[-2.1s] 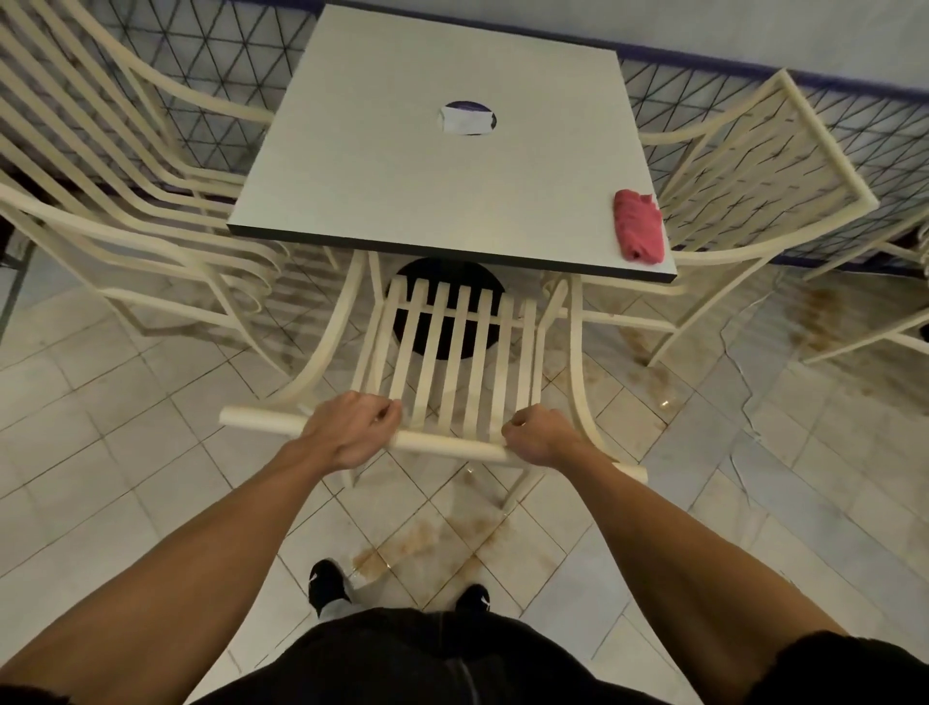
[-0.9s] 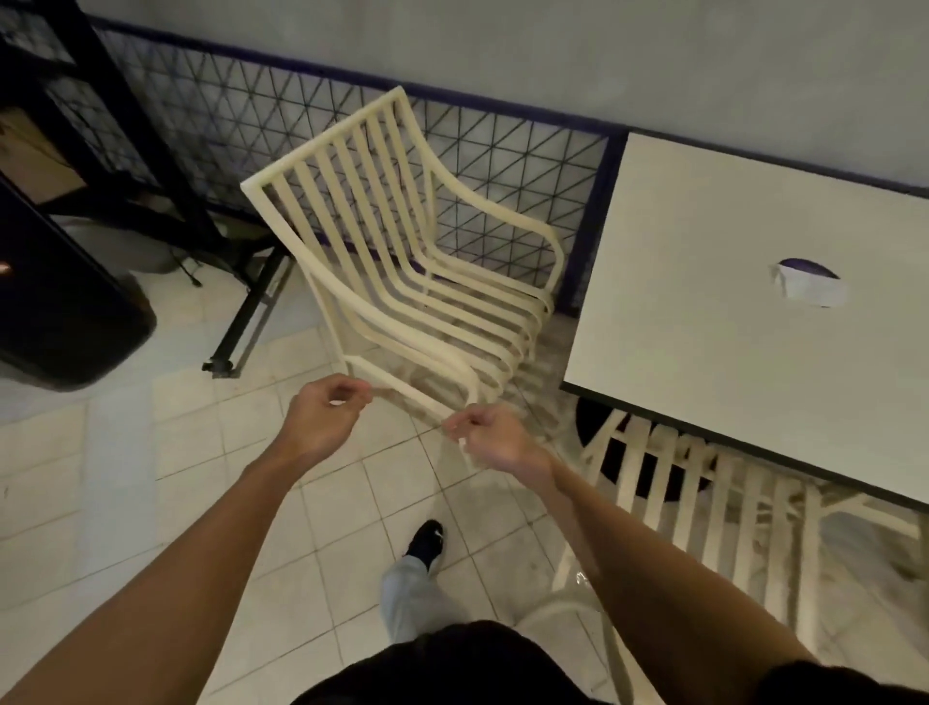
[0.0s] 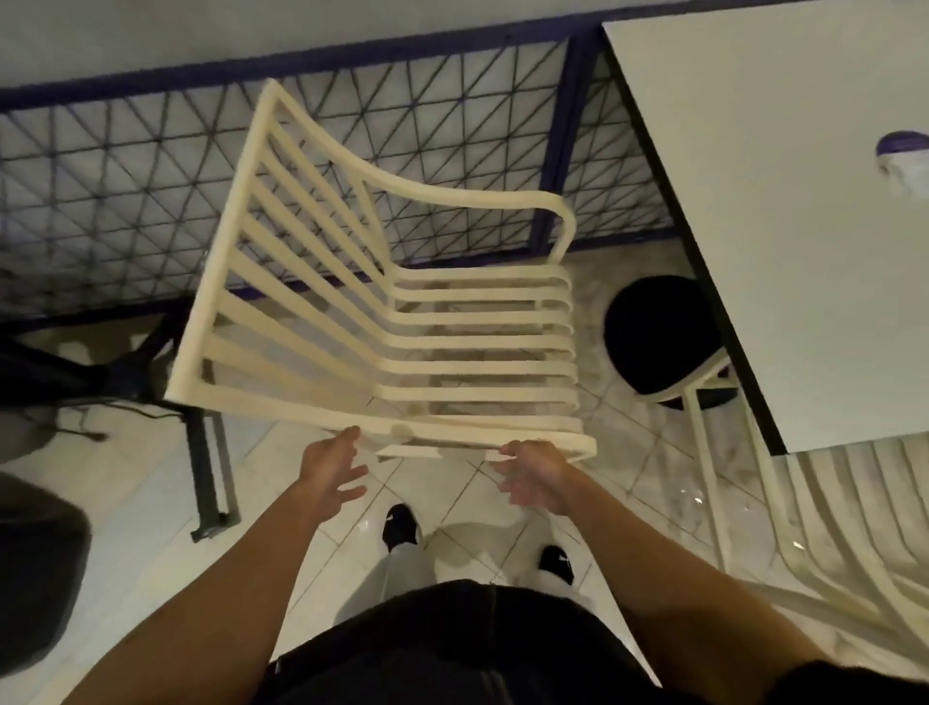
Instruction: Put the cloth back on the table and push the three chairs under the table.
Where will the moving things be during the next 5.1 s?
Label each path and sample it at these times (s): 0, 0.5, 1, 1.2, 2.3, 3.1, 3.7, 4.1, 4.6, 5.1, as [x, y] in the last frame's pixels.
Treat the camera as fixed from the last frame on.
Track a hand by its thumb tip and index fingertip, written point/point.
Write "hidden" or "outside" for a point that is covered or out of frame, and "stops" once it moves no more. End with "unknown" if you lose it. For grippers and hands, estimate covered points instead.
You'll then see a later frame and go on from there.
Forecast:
cream slatted armchair: [392, 327] [391, 324] [427, 320] [448, 313] [454, 238] [464, 238] [477, 254] [486, 262] [502, 267] [526, 284]
left hand: [364, 429]/[362, 438] [346, 406]/[350, 417] [398, 408]/[404, 415] [438, 407]/[446, 413] [486, 197]/[495, 207] [404, 194]/[381, 192] [385, 180]/[376, 188] [364, 166]/[369, 168] [373, 145]/[391, 170] [394, 151]/[407, 162]
right hand: [508, 448]/[501, 457] [493, 444]/[485, 441] [545, 419]/[540, 419] [579, 405]/[575, 407] [544, 288]/[543, 288] [400, 258]/[400, 289] [405, 243]/[390, 300] [411, 248]/[391, 292] [421, 225]/[398, 269] [437, 239]/[418, 269]

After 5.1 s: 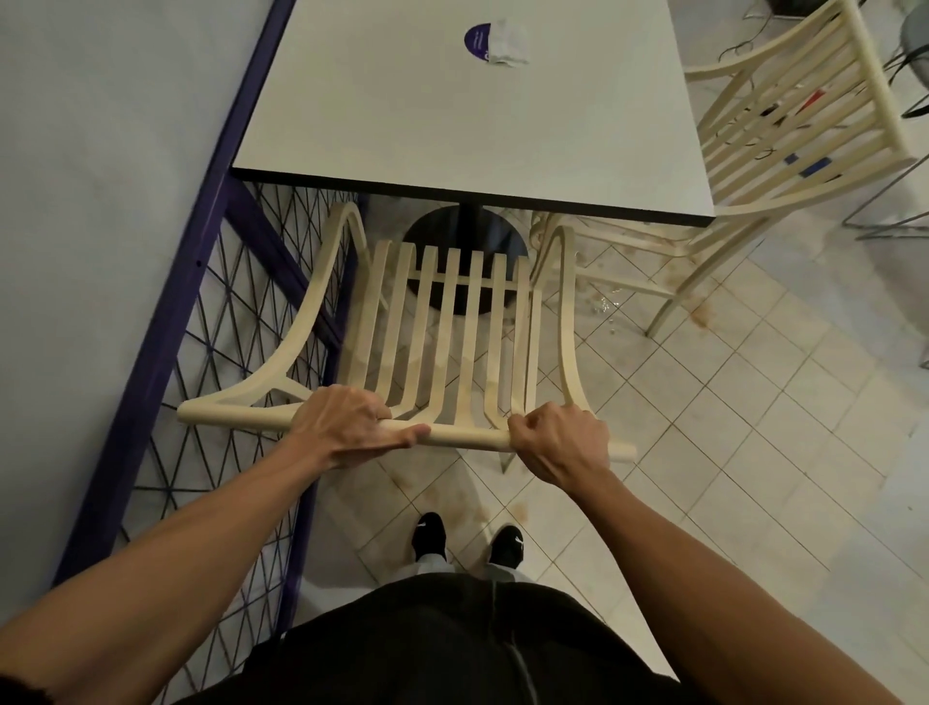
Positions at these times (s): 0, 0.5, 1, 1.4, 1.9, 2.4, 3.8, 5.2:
cream slatted armchair: [726, 182] [726, 182] [726, 182] [726, 182] [726, 182] [726, 182] [698, 166] [698, 187]
cream slatted armchair: [428, 360] [435, 353] [405, 356] stops
left hand: [422, 435]/[373, 434] [443, 410]/[388, 428] [540, 346]/[539, 322] [728, 311]/[721, 274] [838, 254]/[806, 221] [890, 156]/[855, 140] [875, 90]/[889, 122] [908, 107]/[910, 141]
right hand: [517, 415]/[535, 445] [525, 403]/[540, 434] [588, 364]/[572, 356] [794, 317]/[776, 298] [910, 254]/[887, 235] [928, 148]/[905, 134] [846, 41]/[833, 63] [879, 34]/[839, 62]

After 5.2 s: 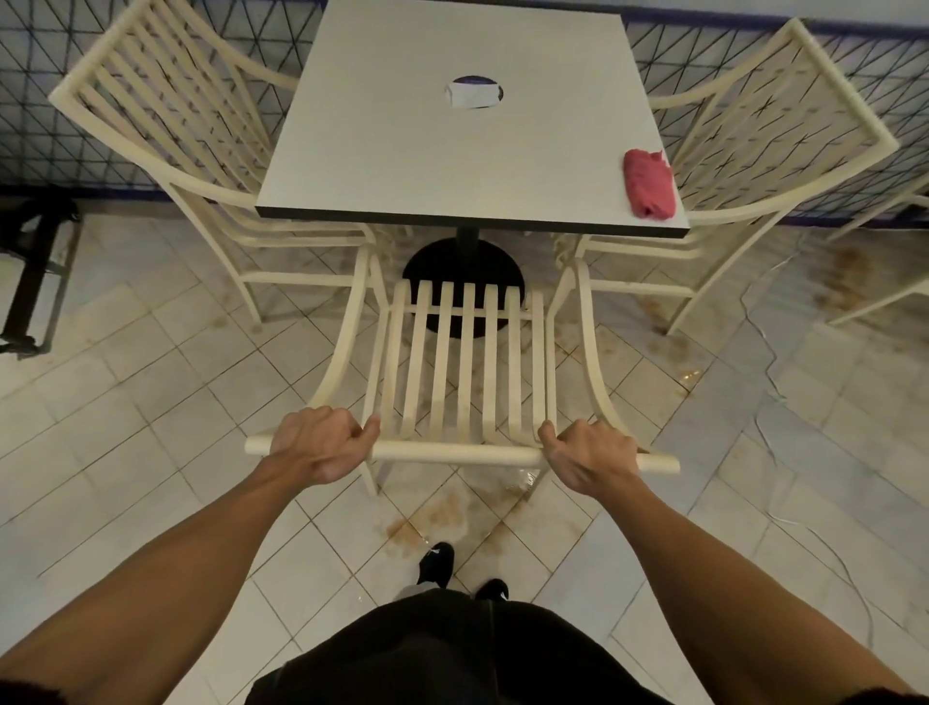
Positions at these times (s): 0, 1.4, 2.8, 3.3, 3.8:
cream slatted armchair: [718, 167] [718, 167] [718, 167] [723, 169] [740, 180]
left hand: [376, 413]/[352, 453] [704, 347]/[699, 335] [681, 207]/[684, 216] [674, 219]/[674, 223] [683, 234]/[684, 235]
right hand: [548, 429]/[557, 441] [790, 358]/[770, 352] [753, 203]/[742, 215] [757, 205]/[747, 219] [769, 221]/[757, 239]

